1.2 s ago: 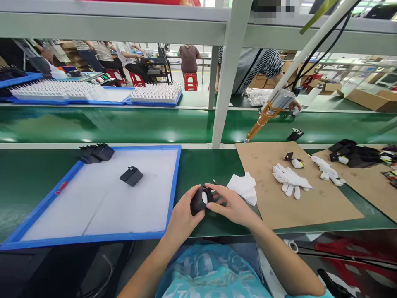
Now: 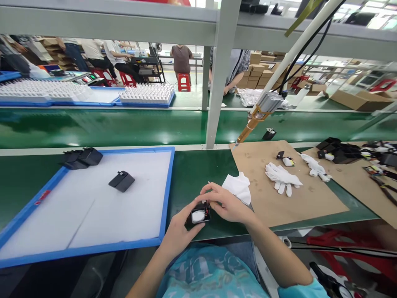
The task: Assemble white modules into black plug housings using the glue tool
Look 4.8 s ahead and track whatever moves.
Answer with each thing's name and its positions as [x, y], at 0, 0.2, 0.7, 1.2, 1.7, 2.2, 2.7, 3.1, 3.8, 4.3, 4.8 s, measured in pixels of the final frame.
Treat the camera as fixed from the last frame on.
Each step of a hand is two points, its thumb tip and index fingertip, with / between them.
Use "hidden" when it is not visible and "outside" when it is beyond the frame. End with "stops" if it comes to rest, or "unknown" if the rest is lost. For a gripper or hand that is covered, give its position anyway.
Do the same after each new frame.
black plug housing with white module: [200, 214] [197, 217] [195, 208] [196, 206] [197, 209] [197, 206] [198, 206] [191, 200] [147, 199] stops
gold glue dispenser tool: [257, 116] [257, 116] [252, 126] [243, 158] [242, 162] [236, 164] [232, 162] [236, 160] [249, 154] stops
left hand: [202, 222]/[200, 201] [204, 222]/[201, 208] [201, 211]/[197, 202] [201, 209]/[197, 200] [202, 213]/[197, 201] [201, 210]/[197, 200] [205, 208]/[199, 200] [194, 202]/[190, 194] [151, 192]/[154, 184] [146, 197]/[155, 185] [152, 195]/[156, 190]
right hand: [213, 202]/[197, 202] [242, 152]/[249, 139] [240, 138]/[239, 132] [233, 178]/[222, 168] [232, 182]/[221, 175] [230, 183]/[218, 170] [226, 185]/[212, 178] [242, 177]/[217, 168] [244, 164]/[230, 158] [245, 164]/[233, 158] [247, 164]/[235, 158]

